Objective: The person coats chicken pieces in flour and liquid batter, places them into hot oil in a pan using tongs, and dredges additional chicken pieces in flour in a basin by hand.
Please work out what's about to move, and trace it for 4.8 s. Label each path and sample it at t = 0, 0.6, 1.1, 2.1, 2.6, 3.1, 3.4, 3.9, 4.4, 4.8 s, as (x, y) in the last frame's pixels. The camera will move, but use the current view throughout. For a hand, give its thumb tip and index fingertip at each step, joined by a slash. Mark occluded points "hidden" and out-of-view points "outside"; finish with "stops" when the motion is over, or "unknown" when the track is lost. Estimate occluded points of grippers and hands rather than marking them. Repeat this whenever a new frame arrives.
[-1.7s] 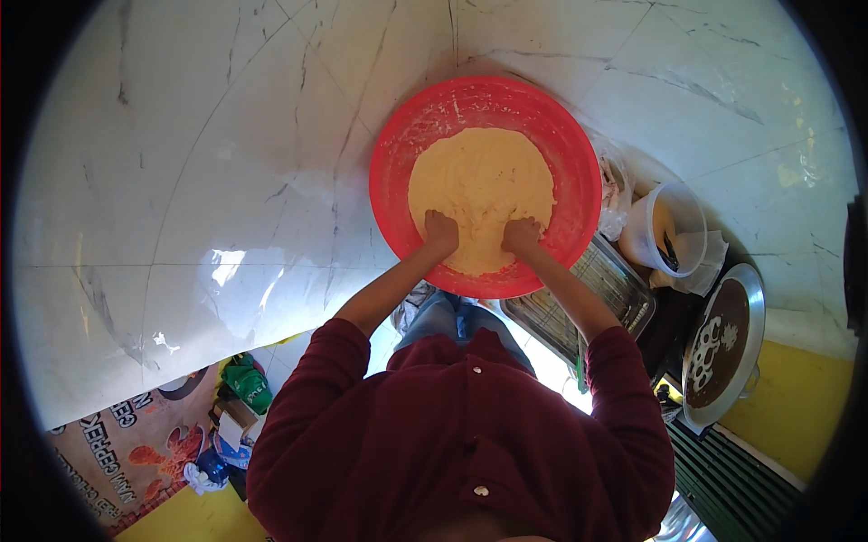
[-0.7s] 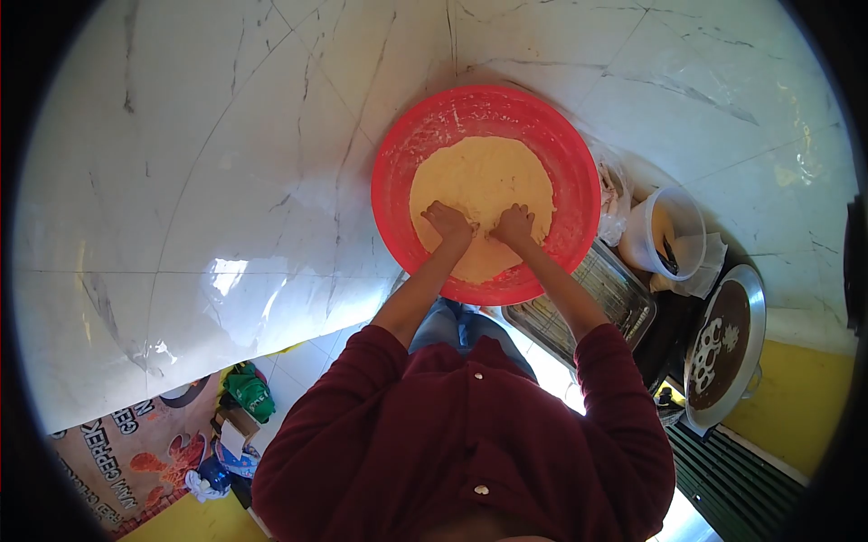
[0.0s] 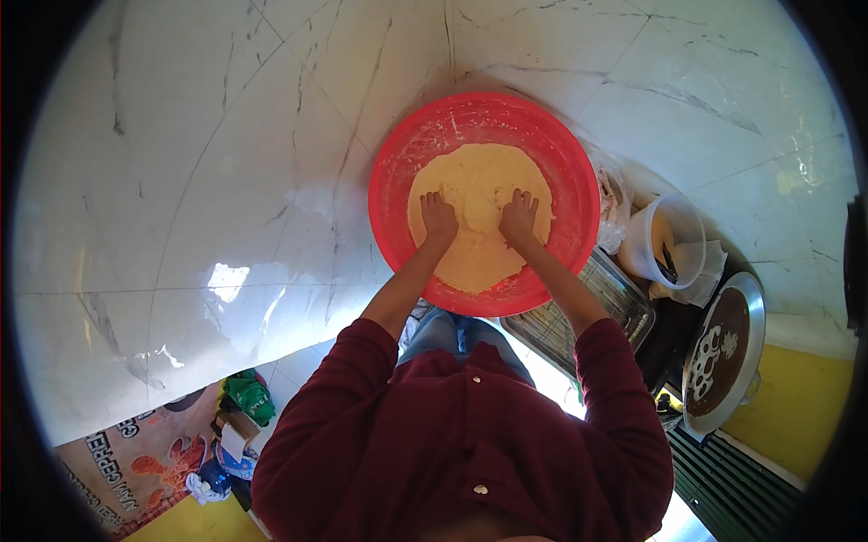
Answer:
flour-coated chicken piece: hidden hidden (477, 221) (475, 234) (474, 241) (475, 238) (475, 236) (477, 232) hidden hidden
left hand: (451, 218)/(441, 209) (457, 228)/(447, 224) (458, 232)/(442, 224) (441, 224)/(436, 214) (472, 248)/(459, 242) (449, 237)/(441, 228) (459, 247)/(450, 241) (468, 242)/(453, 232) (467, 253)/(452, 254) (455, 250)/(449, 247)
right hand: (507, 219)/(510, 212) (495, 231)/(501, 223) (501, 234)/(508, 232) (508, 239)/(511, 232) (480, 247)/(488, 244) (493, 243)/(502, 230) (482, 249)/(487, 246) (492, 244)/(498, 233) (510, 259)/(518, 256) (507, 258)/(514, 258)

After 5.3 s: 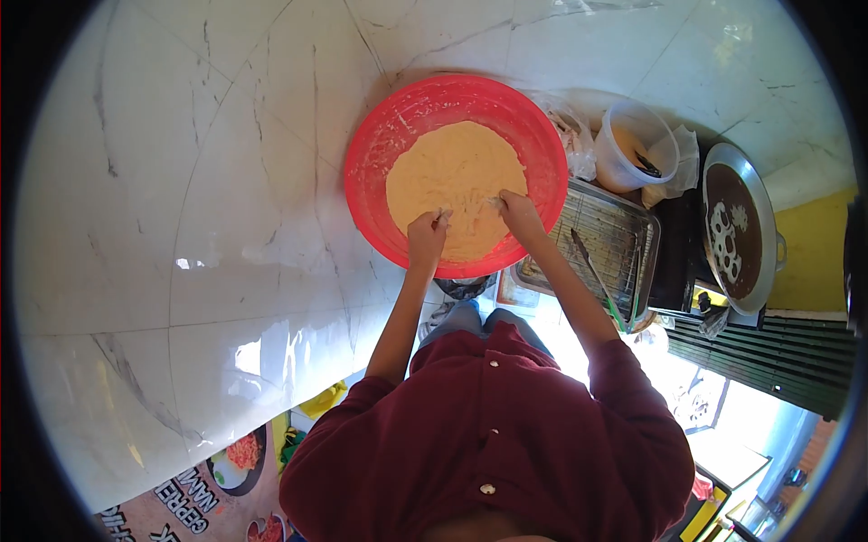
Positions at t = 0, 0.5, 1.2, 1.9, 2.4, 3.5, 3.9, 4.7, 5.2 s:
metal tongs with green handles: (601, 282) (601, 282) (595, 270) (601, 270) (642, 282) (745, 268) (740, 260) (750, 259) (740, 255)
left hand: (451, 211)/(447, 217) (488, 231)/(480, 222) (592, 318)/(595, 306) (588, 313)/(588, 304) (607, 314)/(607, 302) (698, 310)/(691, 294) (696, 309)/(695, 292) unknown
right hand: (495, 202)/(499, 202) (520, 214)/(518, 205) (611, 305)/(635, 283) (627, 316)/(641, 300) (684, 347)/(698, 320) (787, 316)/(793, 290) (781, 304)/(786, 279) (784, 301)/(789, 279) (773, 292)/(780, 280)

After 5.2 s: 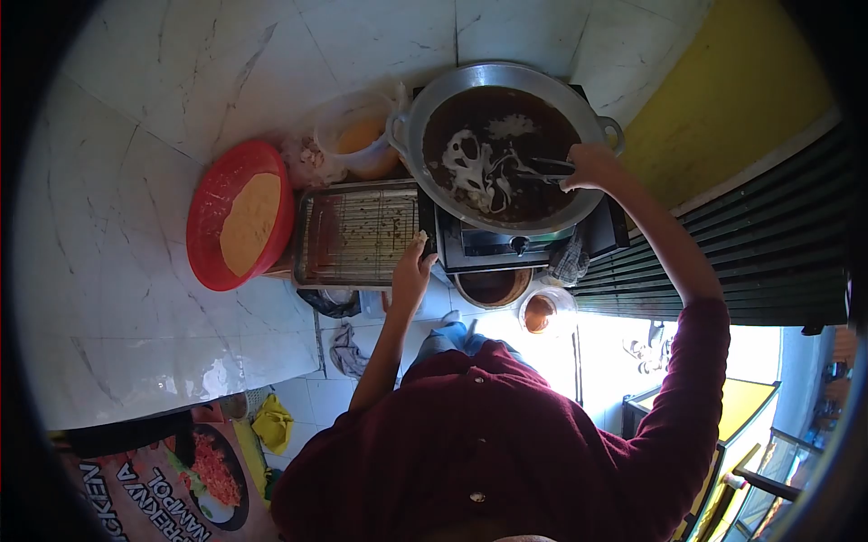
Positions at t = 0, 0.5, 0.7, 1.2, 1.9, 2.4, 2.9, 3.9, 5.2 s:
metal tongs with green handles: (553, 169) (562, 165) (572, 166) (581, 164) (528, 166) (523, 166) (538, 161) (592, 181) (602, 206)
small golden fried piece: hidden (516, 157) (527, 156) (534, 149) hidden hidden (486, 147) hidden hidden
right hand: (569, 186)/(580, 166) (587, 181)/(590, 165) (597, 186)/(597, 168) (609, 185)/(612, 162) (551, 181)/(560, 156) (539, 178)/(549, 165) (565, 180)/(568, 158) (618, 207)/(623, 183) (616, 232)/(622, 216)

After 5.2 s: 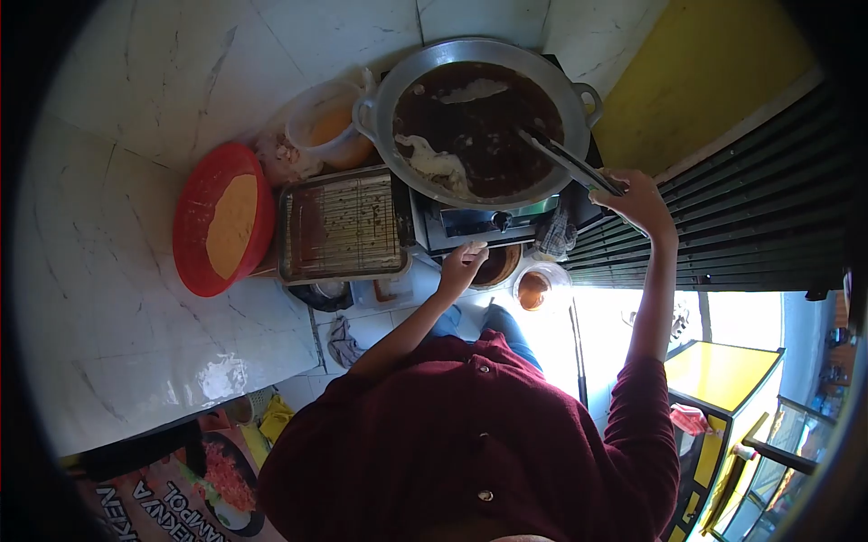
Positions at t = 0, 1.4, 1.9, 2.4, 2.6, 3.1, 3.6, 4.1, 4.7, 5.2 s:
metal tongs with green handles: (580, 172) (582, 161) (579, 159) (577, 160) (578, 161) (579, 158) (579, 156) (579, 155) (580, 154) (571, 152)
left hand: (486, 252)/(483, 246) (500, 218)/(506, 217) (502, 218)/(506, 218) (500, 218)/(504, 219) (499, 219)/(504, 218) (504, 218)/(506, 218) (508, 218)/(509, 220) (509, 218)/(508, 222) (510, 219)/(511, 225) (463, 245)/(457, 240)
right hand: (597, 199)/(603, 182) (607, 183)/(606, 163) (604, 184)/(604, 166) (602, 183)/(603, 165) (602, 184)/(603, 163) (602, 181)/(602, 159) (604, 178)/(604, 158) (605, 177)/(603, 157) (607, 175)/(606, 157) (601, 175)/(599, 152)

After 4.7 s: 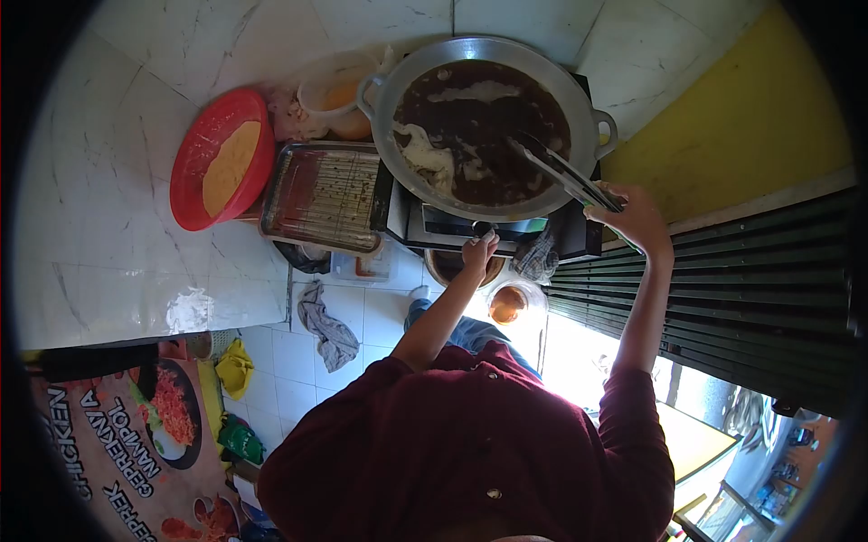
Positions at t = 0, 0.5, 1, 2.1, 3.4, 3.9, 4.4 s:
metal tongs with green handles: (571, 183) (559, 179) (524, 168) (317, 208) (276, 174) stops
left hand: (491, 231)/(491, 236) (429, 245)/(427, 238) (368, 243)/(361, 235) (300, 235)/(293, 223) (196, 201)/(190, 201) (231, 197)/(225, 195) (214, 195)/(211, 195)
right hand: (592, 213)/(599, 194) (583, 211)/(591, 186) (537, 205)/(553, 180) (310, 229)/(336, 196) (215, 171)/(220, 165) (239, 199)/(248, 195) (249, 171)/(256, 167)

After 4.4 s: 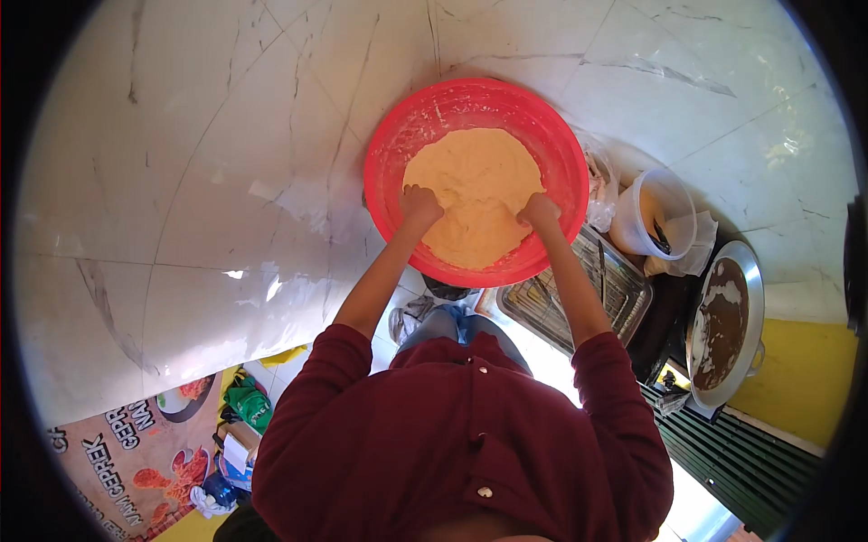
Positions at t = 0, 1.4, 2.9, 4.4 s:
flour-coated chicken piece: hidden (475, 238) (468, 225) (500, 198)
left hand: (443, 215)/(430, 207) (464, 249)/(450, 229) (443, 224)/(433, 213) (491, 188)/(479, 190)
right hand: (518, 222)/(526, 221) (491, 246)/(500, 232) (481, 243)/(492, 225) (524, 197)/(524, 192)

